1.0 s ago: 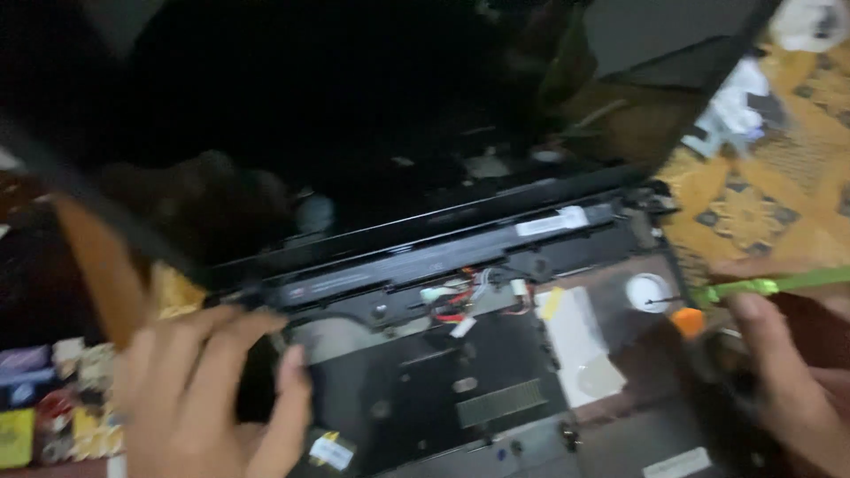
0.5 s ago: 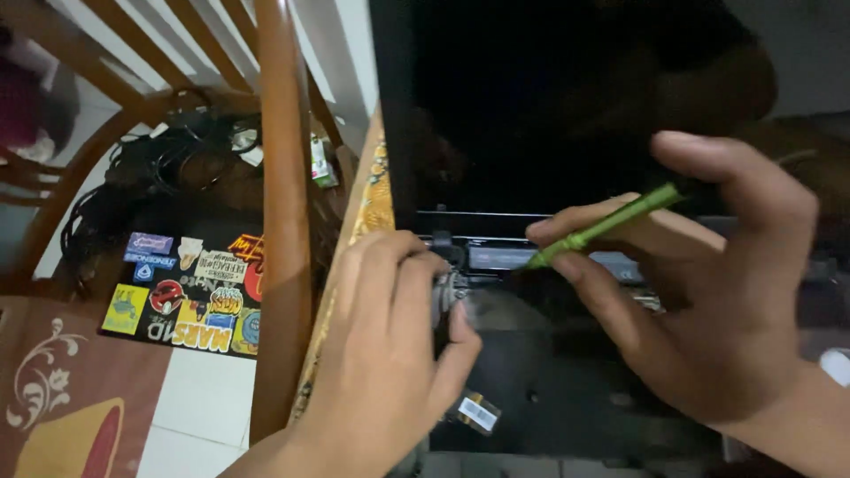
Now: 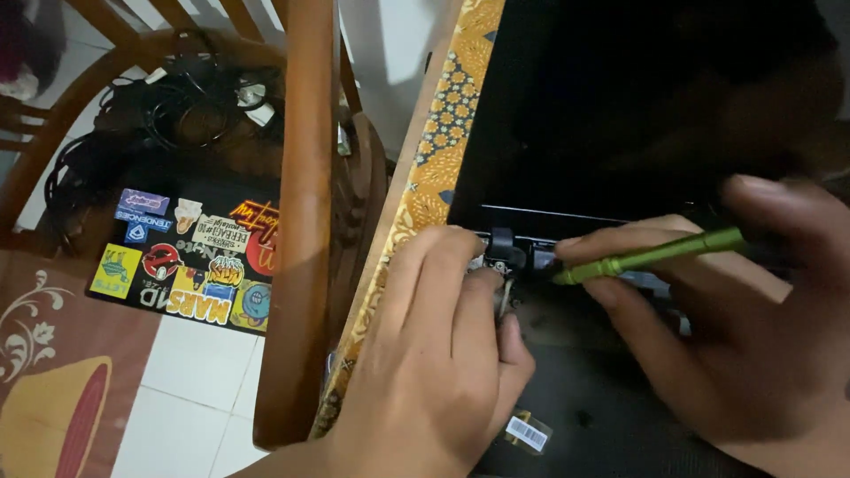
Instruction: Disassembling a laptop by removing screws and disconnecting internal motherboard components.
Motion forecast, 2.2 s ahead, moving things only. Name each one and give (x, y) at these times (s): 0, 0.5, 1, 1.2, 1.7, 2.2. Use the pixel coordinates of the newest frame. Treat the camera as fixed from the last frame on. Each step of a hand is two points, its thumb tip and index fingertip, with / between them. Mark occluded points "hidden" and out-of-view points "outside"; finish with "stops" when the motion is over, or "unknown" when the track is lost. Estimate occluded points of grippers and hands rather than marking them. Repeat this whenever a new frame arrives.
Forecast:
green precision screwdriver: (644, 258) (631, 273) (630, 280) (630, 287) (620, 295) (601, 311)
black display cable with barcode-labeled connector: (507, 398) (509, 402) (525, 394) (549, 382) stops
left hand: (499, 312)/(493, 272) (496, 315)/(494, 268) (523, 321)/(497, 267) (475, 327)/(498, 292) (524, 326)/(518, 297) (503, 317)/(511, 298)
right hand: (604, 276)/(572, 255) (586, 284)/(601, 234) (582, 303)/(689, 221) (592, 319)/(680, 236) (588, 327)/(683, 254) (588, 322)/(559, 282)

